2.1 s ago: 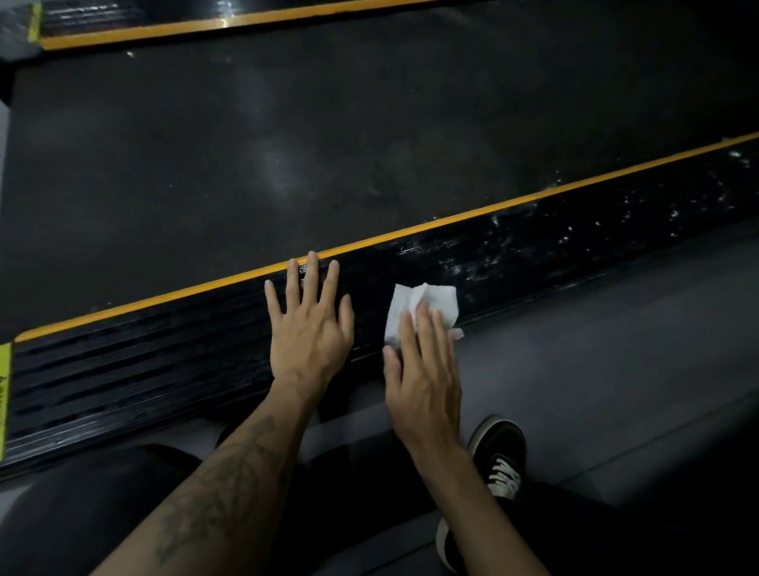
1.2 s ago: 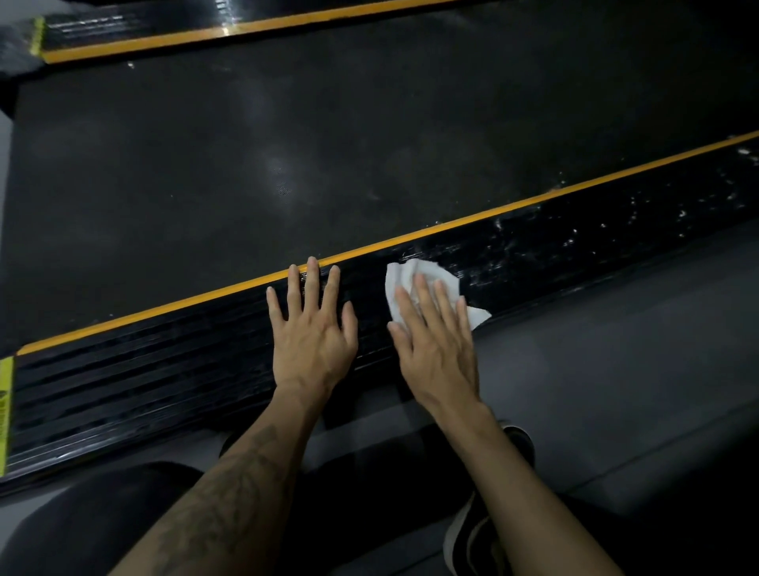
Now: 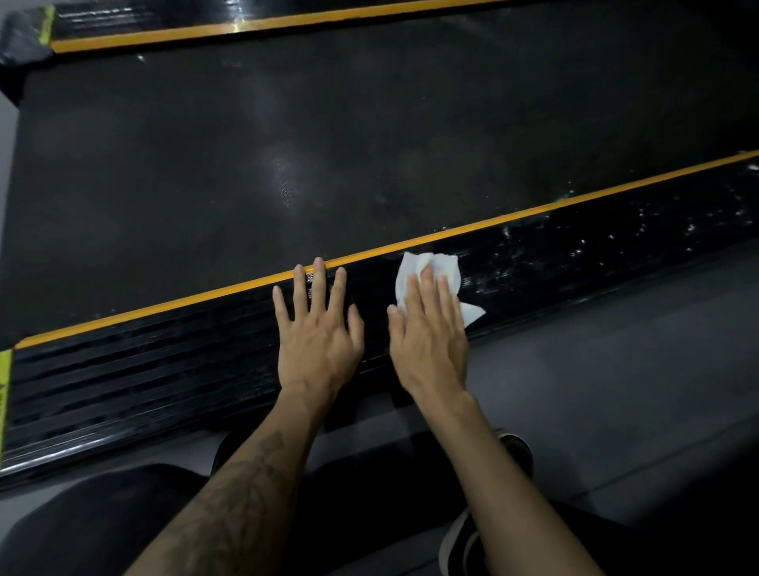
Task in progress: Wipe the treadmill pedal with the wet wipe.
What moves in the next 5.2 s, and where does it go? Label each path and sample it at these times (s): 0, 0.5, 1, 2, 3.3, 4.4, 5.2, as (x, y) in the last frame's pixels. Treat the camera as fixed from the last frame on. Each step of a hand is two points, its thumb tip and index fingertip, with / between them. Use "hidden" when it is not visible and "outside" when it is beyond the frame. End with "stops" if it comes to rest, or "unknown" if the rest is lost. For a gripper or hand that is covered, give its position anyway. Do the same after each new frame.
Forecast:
white wet wipe: (431, 284) (422, 268) (426, 275) (428, 255) (445, 260) (438, 266) (412, 269)
left hand: (351, 307)/(335, 268) (352, 307)/(336, 269) (352, 306)/(338, 269) (349, 303)/(339, 269) (361, 304)/(354, 267) (364, 303)/(357, 277) (364, 302)/(356, 276)
right hand: (394, 306)/(415, 278) (394, 295)/(409, 264) (392, 296)/(411, 273) (397, 276)/(413, 248) (422, 283)/(435, 256) (412, 285)/(422, 265) (405, 289)/(408, 268)

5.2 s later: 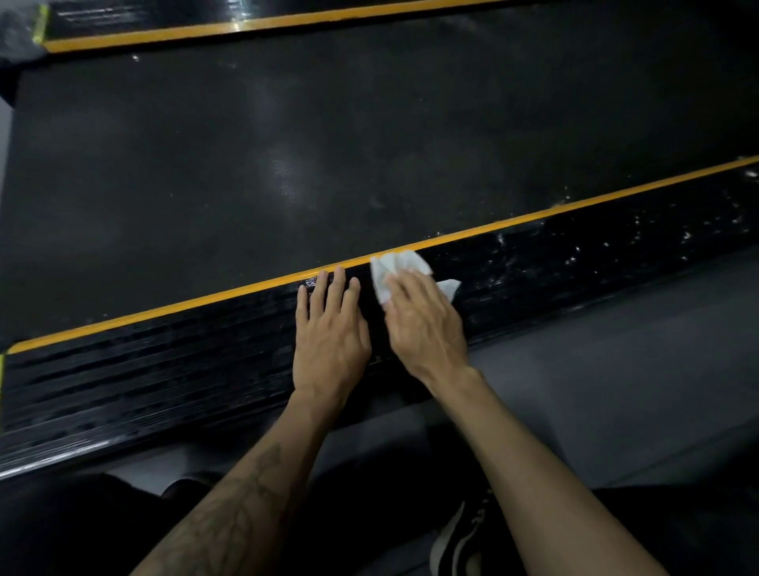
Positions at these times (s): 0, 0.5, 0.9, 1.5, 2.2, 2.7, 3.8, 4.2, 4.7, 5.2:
white wet wipe: (404, 277) (409, 276) (435, 271) (439, 265) (446, 260) (442, 265) (447, 266) (443, 266) (441, 266) (453, 266)
right hand: (397, 297)/(400, 276) (399, 301)/(396, 272) (411, 300)/(420, 269) (424, 288)/(428, 262) (431, 283)/(431, 258) (421, 291)/(424, 265) (428, 291)/(428, 267) (424, 291)/(424, 268) (422, 291)/(419, 272) (429, 286)/(432, 265)

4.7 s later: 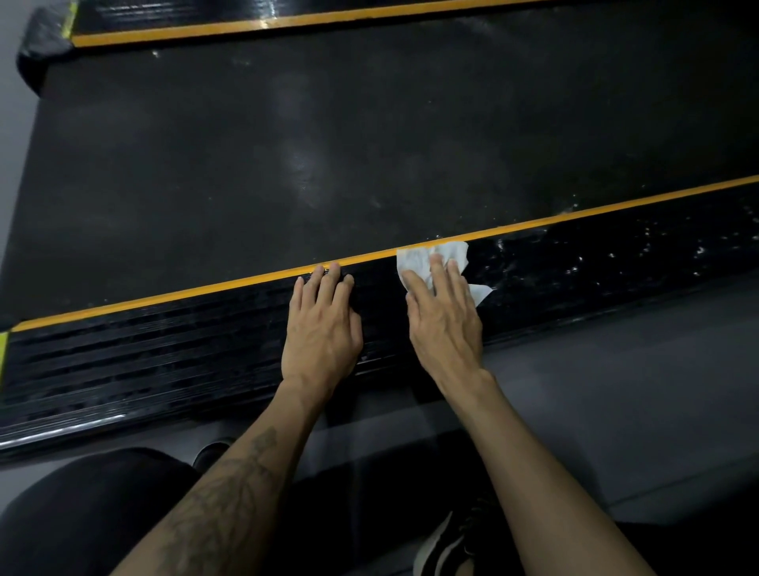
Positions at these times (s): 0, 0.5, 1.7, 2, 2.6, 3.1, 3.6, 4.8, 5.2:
white wet wipe: (435, 270) (448, 270) (442, 307) (448, 314) (470, 303) (460, 317) (455, 310) (495, 316) (501, 317)
left hand: (350, 308)/(344, 281) (349, 308)/(344, 280) (373, 302)/(365, 274) (376, 301)/(370, 267) (374, 302)/(368, 266) (378, 302)/(370, 268) (401, 305)/(391, 271) (414, 300)/(399, 270) (417, 298)/(404, 261)
right hand: (415, 294)/(413, 275) (421, 288)/(427, 268) (419, 338)/(423, 300) (420, 340)/(436, 305) (443, 330)/(459, 293) (428, 346)/(446, 308) (433, 339)/(442, 299) (472, 347)/(485, 309) (472, 347)/(488, 312)

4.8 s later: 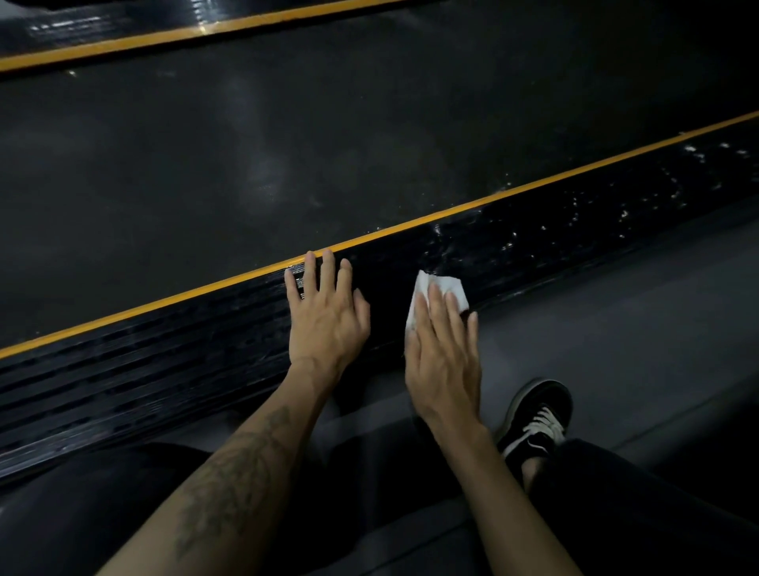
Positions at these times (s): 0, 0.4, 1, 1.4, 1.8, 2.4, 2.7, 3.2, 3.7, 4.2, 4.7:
white wet wipe: (436, 299) (442, 300) (432, 285) (430, 288) (433, 287) (446, 292) (435, 295) (434, 291) (444, 284) (425, 284) (435, 268)
right hand: (417, 332)/(427, 293) (416, 332)/(430, 296) (419, 318)/(417, 277) (424, 308)/(417, 286) (426, 294)/(419, 289) (433, 321)/(433, 284) (431, 307)/(420, 296) (413, 305)/(419, 273) (429, 301)/(440, 273) (404, 303)/(408, 275) (421, 286)/(423, 256)

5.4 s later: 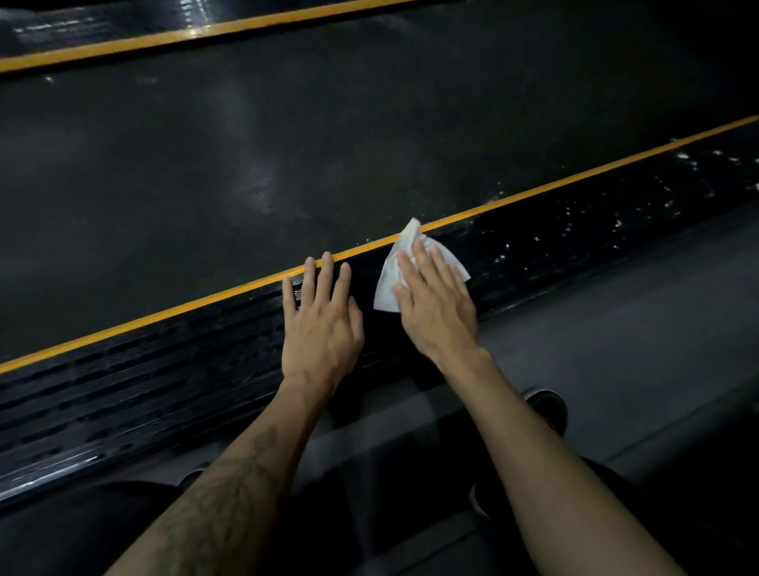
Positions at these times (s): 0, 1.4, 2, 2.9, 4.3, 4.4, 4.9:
white wet wipe: (416, 267) (403, 253) (415, 248) (421, 253) (444, 273) (446, 268) (463, 274)
left hand: (349, 300)/(341, 265) (364, 294)/(350, 259) (363, 292)/(350, 256) (371, 293)/(366, 258) (390, 295)/(380, 265) (395, 296)/(390, 260) (406, 287)/(403, 252)
right hand: (402, 284)/(405, 256) (390, 262)/(386, 231) (399, 263)/(406, 233) (407, 267)/(414, 234) (425, 289)/(443, 259) (427, 282)/(440, 249) (446, 287)/(466, 260)

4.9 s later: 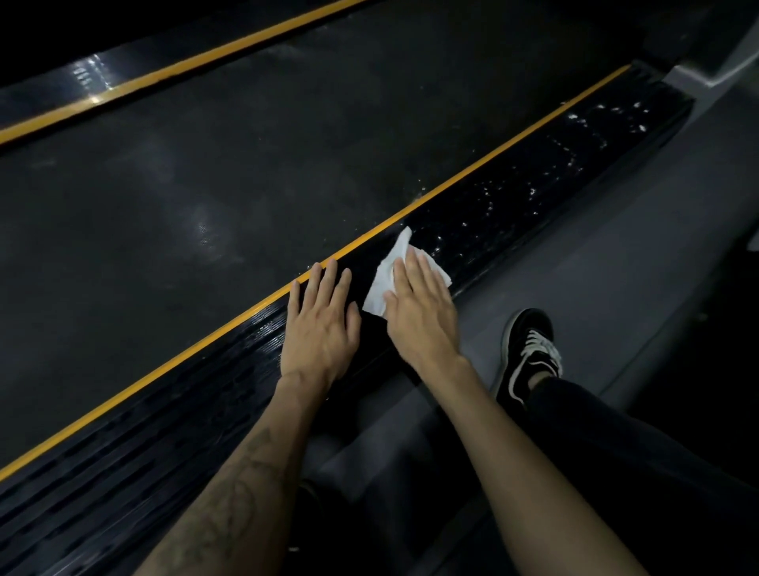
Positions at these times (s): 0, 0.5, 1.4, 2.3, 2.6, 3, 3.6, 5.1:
white wet wipe: (404, 274) (398, 286) (414, 291) (417, 289) (417, 293) (427, 283) (431, 284) (419, 261)
left hand: (353, 303)/(342, 270) (353, 300)/(342, 267) (352, 298)/(344, 269) (357, 295)/(351, 268) (367, 289)/(351, 273) (377, 286)/(361, 256) (375, 284)/(360, 253) (375, 281)/(360, 251)
right hand: (391, 292)/(405, 261) (382, 304)/(397, 274) (410, 308)/(424, 280) (408, 305)/(416, 275) (410, 312)/(419, 280) (419, 299)/(427, 269) (420, 301)/(434, 273) (408, 281)/(410, 248)

